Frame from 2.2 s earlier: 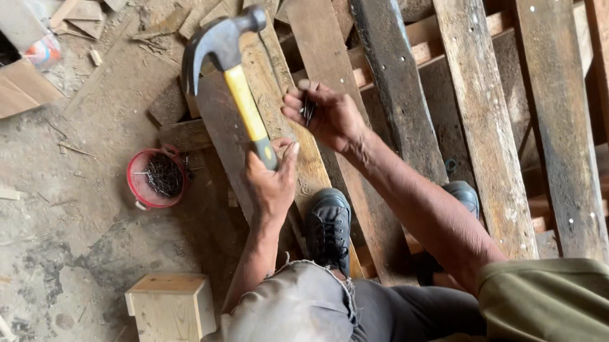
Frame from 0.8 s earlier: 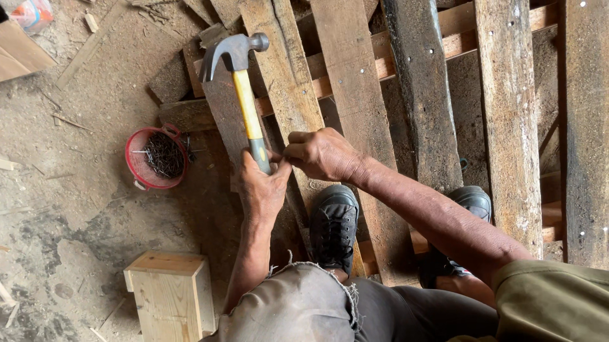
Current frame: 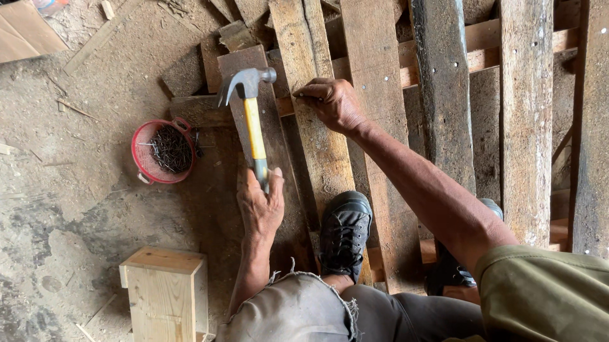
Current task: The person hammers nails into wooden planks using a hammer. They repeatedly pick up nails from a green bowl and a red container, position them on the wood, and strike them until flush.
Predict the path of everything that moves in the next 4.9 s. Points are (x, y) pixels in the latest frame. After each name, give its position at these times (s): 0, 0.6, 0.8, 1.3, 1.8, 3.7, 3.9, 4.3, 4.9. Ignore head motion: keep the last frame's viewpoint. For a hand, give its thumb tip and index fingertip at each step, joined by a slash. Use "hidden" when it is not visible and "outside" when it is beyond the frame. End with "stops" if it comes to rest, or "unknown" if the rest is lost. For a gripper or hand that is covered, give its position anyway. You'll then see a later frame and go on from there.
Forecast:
claw hammer with yellow handle: (252, 119) (258, 143) (285, 128) (280, 124) (280, 134) outside outside outside outside
handful of nails: hidden hidden (351, 90) (369, 49) (379, 78) outside outside outside outside
left hand: (274, 171)/(266, 173) (271, 188)/(260, 189) (277, 175)/(266, 182) (277, 174)/(271, 184) (278, 171)/(269, 180) outside/(595, 131) outside outside outside
right hand: (297, 97)/(297, 95) (305, 96)/(301, 95) (344, 74)/(343, 71) (370, 36)/(363, 28) (387, 61)/(379, 45) outside outside outside outside

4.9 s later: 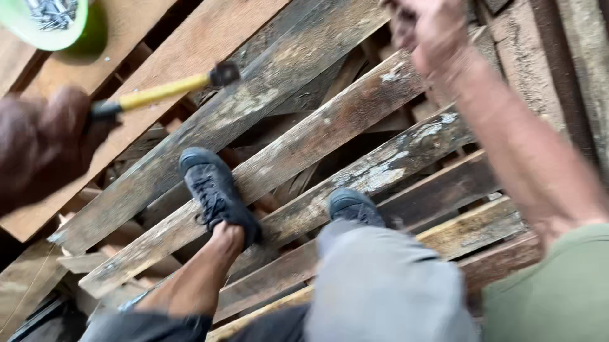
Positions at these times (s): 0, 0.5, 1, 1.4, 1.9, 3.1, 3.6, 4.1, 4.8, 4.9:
claw hammer with yellow handle: (164, 91) outside outside outside outside outside outside outside outside outside
handful of nails: (437, 54) outside outside outside outside hidden outside outside outside outside
left hand: (112, 115)/(64, 128) outside outside outside outside outside outside outside outside outside
right hand: outside/(379, 10) outside outside outside outside outside outside outside outside outside

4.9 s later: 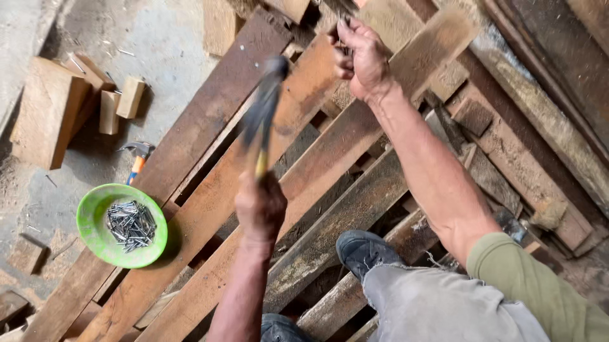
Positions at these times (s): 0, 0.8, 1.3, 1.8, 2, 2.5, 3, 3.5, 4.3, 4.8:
claw hammer with yellow handle: (263, 133) (262, 120) (266, 117) (271, 125) (289, 131) (273, 131) (283, 138) (281, 140) (233, 158) (269, 148)
handful of nails: (346, 46) (317, 37) (320, 62) (317, 98) (320, 89) (327, 68) (339, 72) (350, 75) (359, 72) (360, 79)
single steel nail: hidden hidden (310, 59) (305, 95) (306, 97) (306, 103) stops
left hand: (266, 172)/(265, 177) (271, 170)/(256, 166) (275, 170)/(263, 176) (280, 178)/(271, 191) (285, 178)/(281, 189) (278, 180)/(277, 191) (286, 186)/(277, 199) (289, 186)/(280, 195) (278, 190)/(277, 206) (291, 184)/(280, 189)
right hand: (342, 18)/(333, 29) (310, 34)/(321, 29) (313, 65)/(310, 69) (300, 97)/(298, 101) (301, 98)/(300, 104) (325, 63)/(318, 80) (328, 58)/(321, 75) (343, 62)/(330, 61) (359, 59)/(356, 64) (360, 61)/(356, 65)

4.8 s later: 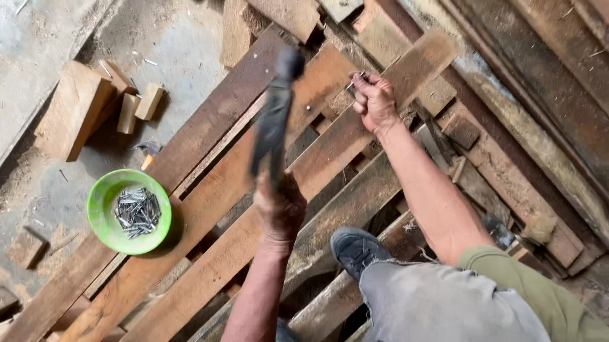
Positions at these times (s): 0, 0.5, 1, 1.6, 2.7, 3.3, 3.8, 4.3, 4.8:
claw hammer with yellow handle: (274, 133) (298, 139) (296, 139) (308, 155) (225, 169) (313, 164) (315, 148) (319, 165) (306, 159)
handful of nails: (356, 85) (358, 91) (347, 126) (342, 126) (360, 110) (373, 101) (390, 96) (391, 118) (377, 136)
left hand: (291, 167)/(281, 171) (293, 177)/(285, 184) (297, 181)/(288, 191) (304, 199)/(292, 207) (283, 202)/(277, 202) (307, 203)/(299, 210) (312, 197)/(301, 206) (308, 201)/(303, 205) (307, 196)/(300, 206)
right hand: (356, 69)/(353, 73) (342, 83)/(339, 83) (328, 126)/(328, 126) (327, 133)/(326, 128) (357, 98)/(347, 99) (373, 92)/(367, 88) (391, 93)/(384, 86) (387, 102)/(381, 107) (361, 132)/(359, 134)

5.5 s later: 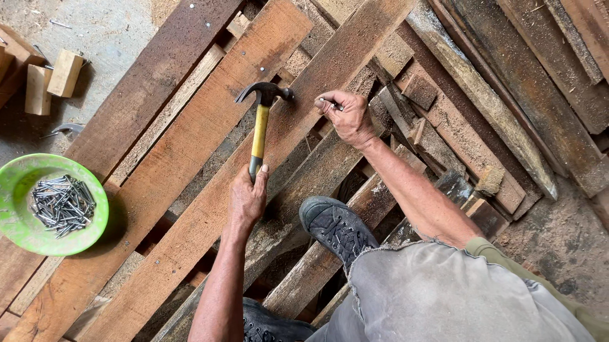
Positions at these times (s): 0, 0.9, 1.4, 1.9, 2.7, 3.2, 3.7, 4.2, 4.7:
claw hammer with yellow handle: (261, 128) (290, 138) (301, 137) (294, 144) (303, 144) (301, 128) (301, 146) (266, 157) (265, 160)
handful of nails: (333, 105) (330, 113) (359, 100) (368, 89) (364, 90) (360, 88) (360, 83) (333, 105) (353, 131)
left hand: (264, 169)/(263, 176) (282, 178)/(272, 187) (287, 181)/(277, 187) (287, 182)/(276, 192) (292, 185)/(281, 188) (291, 181)/(276, 189) (287, 190)/(276, 193) (245, 196)/(229, 198) (255, 201)/(243, 201)
right hand: (316, 100)/(315, 101) (313, 106)/(314, 106) (356, 84)/(348, 83) (372, 70)/(357, 73) (369, 70)/(352, 67) (364, 69)/(348, 69) (357, 65)/(343, 67) (329, 90)/(320, 93) (351, 105)/(337, 115)

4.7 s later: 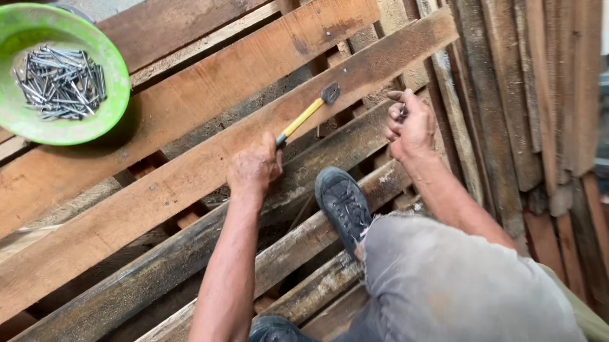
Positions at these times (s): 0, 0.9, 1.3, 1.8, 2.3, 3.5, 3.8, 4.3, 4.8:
claw hammer with yellow handle: (304, 117) (296, 110) (349, 102) (368, 143) (380, 153) (380, 150) (392, 144) (378, 156) (378, 155)
handful of nails: (402, 113) (393, 114) (397, 120) (389, 126) hidden (413, 96) (425, 114) (441, 125) (449, 132)
single steel nail: hidden (387, 110) (409, 114) (403, 123) hidden hidden (412, 133) stops
left hand: (279, 154)/(266, 150) (282, 144)/(266, 146) (339, 141)/(330, 151) (362, 180)/(348, 186) (376, 189)/(365, 189) (368, 190)/(359, 196) (402, 196)/(398, 196) (390, 197)/(380, 198) (368, 191)/(359, 197)
right hand: (409, 89)/(392, 95) (378, 106)/(374, 112) (382, 113)/(379, 118) (378, 119)/(378, 123) (391, 115)/(385, 111) (421, 86)/(413, 82) (427, 113)/(427, 103) (444, 121)/(437, 117) (450, 128)/(448, 118)

